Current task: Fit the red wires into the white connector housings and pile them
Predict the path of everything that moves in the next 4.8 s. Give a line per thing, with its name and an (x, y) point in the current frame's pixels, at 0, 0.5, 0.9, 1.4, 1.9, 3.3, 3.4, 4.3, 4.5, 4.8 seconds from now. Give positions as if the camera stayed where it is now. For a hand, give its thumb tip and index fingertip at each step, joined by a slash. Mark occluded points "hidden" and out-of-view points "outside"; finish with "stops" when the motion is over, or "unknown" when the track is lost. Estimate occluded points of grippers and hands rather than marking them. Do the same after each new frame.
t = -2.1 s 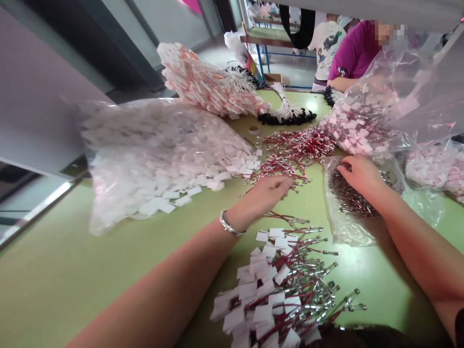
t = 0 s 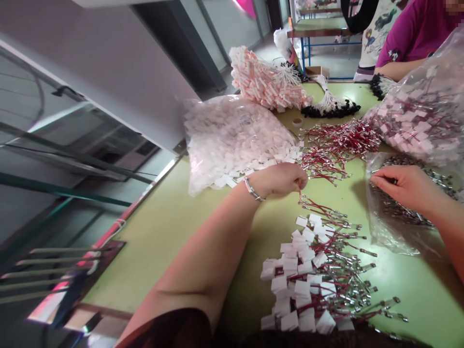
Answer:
red wire with metal terminals: (300, 191) (293, 176) (308, 157) (338, 178) (337, 186) (317, 201) (317, 201) hidden hidden hidden
left hand: (295, 187)/(301, 192) (305, 169)/(303, 172) (317, 156)/(315, 166) (343, 182)/(344, 191) (345, 185)/(341, 198) (298, 175)/(295, 179) (297, 173)/(296, 178) (329, 172)/(327, 180) (330, 175)/(327, 184) (330, 176)/(327, 185)

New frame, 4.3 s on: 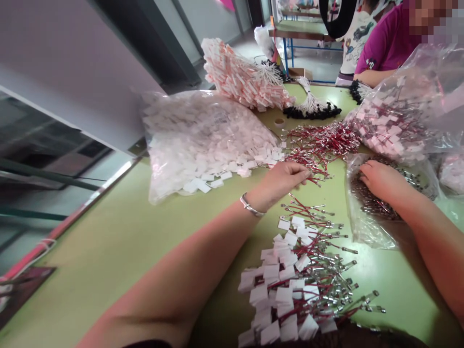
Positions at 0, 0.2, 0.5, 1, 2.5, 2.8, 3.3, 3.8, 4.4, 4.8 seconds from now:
red wire with metal terminals: hidden hidden hidden hidden (311, 170) (307, 165) (315, 170) (321, 179) (322, 190) (320, 188)
left hand: (311, 173)/(309, 181) (312, 177)/(310, 186) (312, 177)/(309, 187) (315, 180)/(316, 188) (312, 175)/(311, 179) (306, 165)/(309, 164) (320, 171)/(317, 182) (325, 182)/(316, 196) (321, 190)/(319, 199) (324, 189)/(330, 188)
right hand: (364, 176)/(364, 177) (369, 177)/(367, 180) (366, 174)/(365, 177) (360, 175)/(360, 177) (362, 178)/(361, 180) (358, 179)/(359, 181) (351, 174)/(349, 175) (338, 182)/(333, 181) (331, 193)/(334, 196) (333, 194)/(333, 201)

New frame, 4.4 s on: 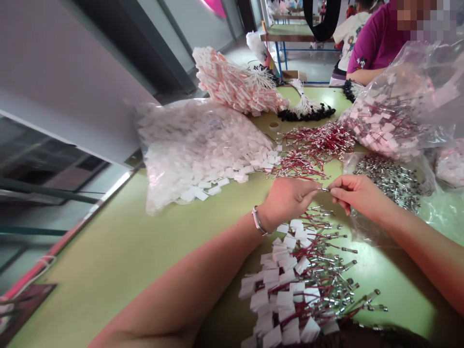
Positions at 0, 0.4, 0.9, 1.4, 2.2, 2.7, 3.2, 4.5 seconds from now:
red wire with metal terminals: (318, 190) (316, 189) (312, 207) (312, 207) hidden hidden hidden hidden
red wire with metal terminals: hidden hidden hidden (308, 180) (318, 186) (317, 196) (311, 195) (306, 197)
left hand: (317, 191)/(316, 200) (319, 190)/(326, 189) (309, 173)/(315, 181) (314, 181)/(312, 192) (321, 188)/(317, 201) (321, 198)/(314, 208) (319, 177)/(324, 177) (286, 151)/(285, 148)
right hand: (327, 193)/(330, 197) (329, 194)/(330, 201) (358, 177)/(355, 176) (352, 180)/(352, 178) (328, 188)/(324, 192) (329, 198)/(332, 207) (325, 198)/(324, 202) (360, 177)/(357, 178)

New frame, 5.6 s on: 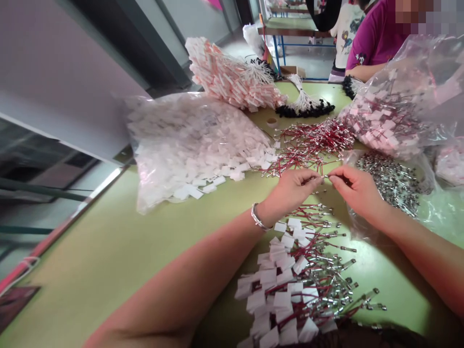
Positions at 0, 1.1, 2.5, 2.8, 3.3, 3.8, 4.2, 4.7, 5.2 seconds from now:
red wire with metal terminals: (317, 179) (307, 196) hidden hidden hidden hidden hidden hidden hidden
red wire with metal terminals: hidden (303, 170) (313, 194) (312, 193) hidden hidden hidden hidden hidden
red wire with metal terminals: hidden hidden hidden hidden (311, 183) (301, 185) (298, 188) (300, 189) (302, 194)
white connector housing: hidden hidden hidden hidden hidden hidden (244, 176) (246, 169) (286, 195)
left hand: (320, 180)/(322, 187) (307, 169)/(310, 181) (296, 213)/(307, 191) (299, 203)/(302, 196) (305, 185)/(309, 179) (220, 175)/(226, 170) (243, 177)/(250, 173) (252, 176)/(254, 164) (285, 198)/(290, 188)
right hand: (332, 179)/(328, 182) (357, 167)/(354, 168) (331, 191)/(331, 194) (332, 188)/(331, 192) (324, 182)/(324, 185) (312, 181)/(313, 185) (309, 194)/(311, 199) (309, 192)/(306, 197) (303, 198)/(301, 205)

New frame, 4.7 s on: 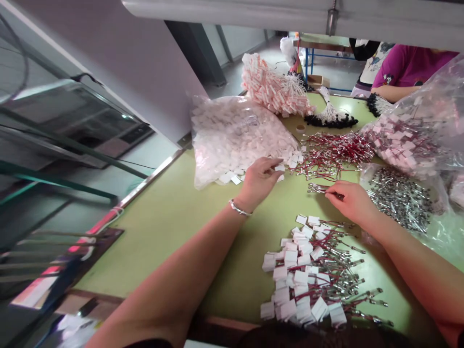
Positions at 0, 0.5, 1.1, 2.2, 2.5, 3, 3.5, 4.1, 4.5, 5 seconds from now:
red wire with metal terminals: (321, 190) (322, 195) (321, 202) (318, 222) hidden hidden hidden hidden hidden hidden
white connector housing: (279, 167) (310, 193) (308, 199) (307, 217) (306, 222) (306, 222) (306, 222) (306, 222) (306, 222) hidden
white connector housing: (281, 178) (281, 178) (281, 178) (281, 179) (281, 179) (298, 185) (304, 194) (306, 196) (306, 198) (304, 200)
red wire with metal terminals: hidden hidden hidden hidden (321, 188) (320, 184) (318, 192) (318, 194) (315, 196) (313, 200)
left hand: (283, 173)/(285, 164) (309, 195)/(313, 188) (310, 203)/(313, 197) (295, 181)/(293, 174) (282, 181)/(285, 178) (301, 189)/(304, 181) (306, 192)/(310, 188) (310, 197)/(311, 192) (309, 196)/(313, 192) (309, 198)/(310, 199)
right hand: (328, 194)/(325, 199) (324, 198)/(320, 204) (322, 204)/(320, 212) (314, 217)/(319, 223) (324, 191)/(323, 193) (330, 186)/(322, 187) (321, 193)/(316, 196) (320, 194)/(318, 197) (319, 199)/(319, 207) (316, 205)/(314, 211)

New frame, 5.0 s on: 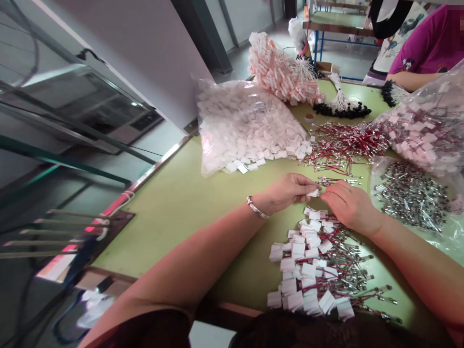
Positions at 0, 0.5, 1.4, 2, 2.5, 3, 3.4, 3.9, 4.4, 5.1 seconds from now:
white connector housing: (314, 192) (314, 193) (319, 193) (309, 219) (309, 213) (309, 213) (309, 213) (309, 213) (309, 213) hidden
red wire with metal terminals: (323, 192) (323, 194) (327, 191) (319, 225) hidden hidden hidden hidden hidden hidden
white connector housing: hidden hidden hidden hidden (285, 171) (307, 179) (312, 185) (311, 186) (315, 191) (310, 212)
red wire with metal terminals: hidden hidden hidden (331, 183) (328, 182) (327, 182) (324, 187) (323, 188) (325, 191) (322, 217)
left hand: (319, 191)/(320, 191) (318, 191)/(321, 191) (319, 190)/(323, 190) (259, 164)/(251, 169) (292, 172)/(290, 174) (306, 181)/(309, 177) (312, 182)/(316, 182) (310, 182)/(314, 181) (315, 189)/(319, 188) (293, 168)/(298, 163)
right hand: (327, 198)/(324, 204) (327, 197)/(321, 201) (328, 200)/(328, 204) (313, 231)/(315, 228) (332, 181)/(333, 185) (337, 182)/(334, 185) (330, 190)/(327, 192) (328, 191)/(328, 201) (329, 191)/(333, 202) (321, 213)/(324, 223)

